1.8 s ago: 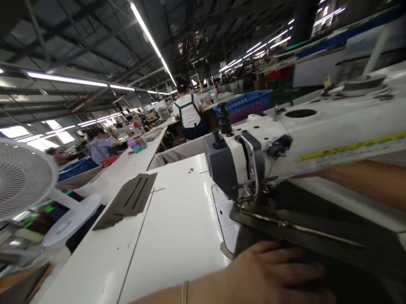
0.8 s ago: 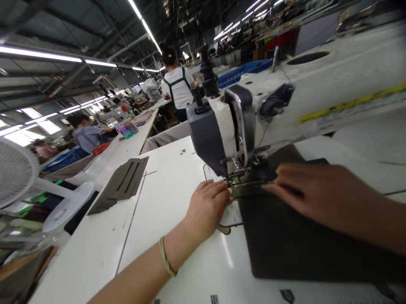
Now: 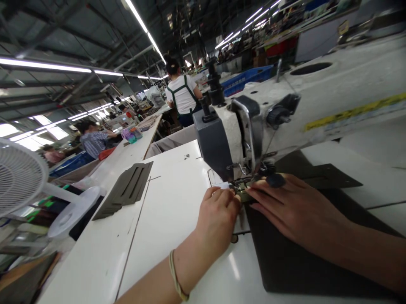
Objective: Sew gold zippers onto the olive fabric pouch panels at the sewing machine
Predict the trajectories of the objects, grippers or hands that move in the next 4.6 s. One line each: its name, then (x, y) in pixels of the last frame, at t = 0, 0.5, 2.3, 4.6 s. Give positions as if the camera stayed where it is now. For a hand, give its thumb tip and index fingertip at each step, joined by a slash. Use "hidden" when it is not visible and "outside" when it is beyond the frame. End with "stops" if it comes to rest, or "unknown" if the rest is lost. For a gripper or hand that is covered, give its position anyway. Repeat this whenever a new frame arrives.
olive pouch panel with gold zipper: (304, 232) (315, 231) (280, 297) (332, 228)
left hand: (239, 203)/(240, 204) (240, 202)/(242, 202) (237, 249)/(250, 239) (260, 262)/(261, 275)
right hand: (255, 202)/(249, 198) (252, 203)/(244, 194) (298, 253)/(283, 256) (293, 196)/(281, 193)

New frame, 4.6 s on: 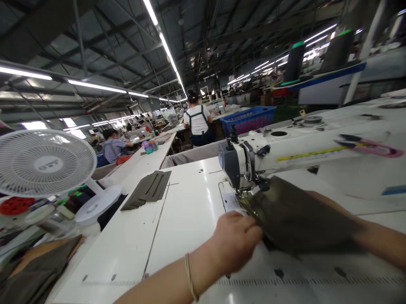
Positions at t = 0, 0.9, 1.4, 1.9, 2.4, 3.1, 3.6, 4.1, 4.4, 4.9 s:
olive pouch panel with gold zipper: (298, 218) (301, 240) (299, 237) (297, 231) (293, 225) (289, 226) (292, 232) (289, 220) stops
left hand: (254, 230)/(255, 240) (250, 240)/(259, 228) (257, 245)/(262, 224) (254, 242)/(257, 228) (249, 231)/(256, 218) (250, 228)/(255, 216) (246, 226)/(255, 217) (248, 223)/(253, 212) (248, 223)/(253, 218) (249, 221)/(252, 217)

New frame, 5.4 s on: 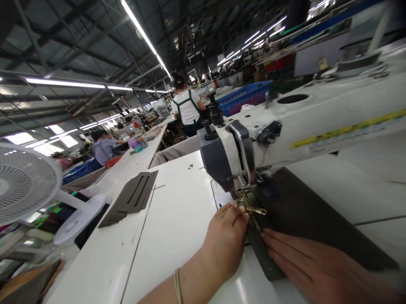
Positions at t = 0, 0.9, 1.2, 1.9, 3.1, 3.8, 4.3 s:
olive pouch panel with gold zipper: (301, 220) (285, 216) (287, 219) (296, 205) (278, 193) (276, 188) (271, 190)
left hand: (247, 222)/(254, 218) (245, 230)/(252, 216) (245, 229)/(252, 216) (249, 225)/(255, 221) (243, 216)/(247, 217) (241, 212)/(243, 215) (241, 212)/(240, 214)
right hand: (297, 261)/(266, 255) (247, 197)/(257, 201) (255, 217)/(252, 206) (276, 240)/(255, 230) (261, 214)/(247, 205) (253, 207)/(246, 203) (251, 206)/(247, 202)

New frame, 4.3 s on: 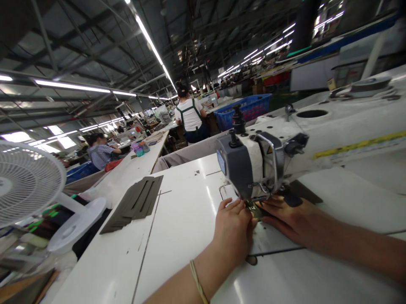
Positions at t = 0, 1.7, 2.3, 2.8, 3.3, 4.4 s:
olive pouch panel with gold zipper: (285, 198) (336, 242) (326, 230) (333, 251) (330, 251) (322, 237)
left hand: (254, 220)/(254, 222) (252, 223)/(258, 245) outside/(383, 266) (250, 224)/(252, 215) (255, 221)/(257, 222) (253, 214)/(252, 218)

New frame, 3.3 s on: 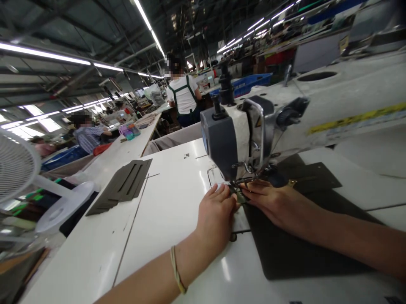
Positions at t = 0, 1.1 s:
olive pouch panel with gold zipper: (304, 228) (299, 215)

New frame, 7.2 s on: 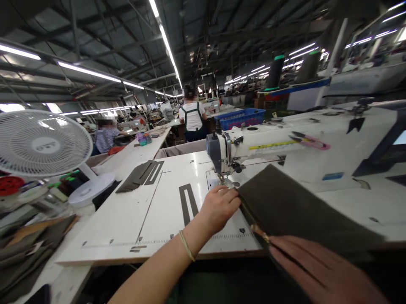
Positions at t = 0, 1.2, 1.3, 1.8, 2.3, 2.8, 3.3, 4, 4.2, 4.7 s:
olive pouch panel with gold zipper: (295, 215) (267, 217) (270, 214) (272, 217) (268, 217) (266, 217) (265, 214) (263, 211) (264, 207) (264, 208)
slotted olive zipper frame piece: (188, 205) (188, 205) (188, 205) (188, 205) (188, 205) (204, 230) (204, 223) (234, 220) (235, 216) (231, 213)
left hand: (238, 200)/(242, 201) (259, 243)/(238, 193) (258, 243)/(238, 193) (255, 240)/(240, 199) (256, 260)/(246, 225) (196, 256)/(208, 225) (197, 203)/(206, 199) (229, 201)/(233, 198) (228, 199)/(234, 194) (227, 197)/(233, 192)

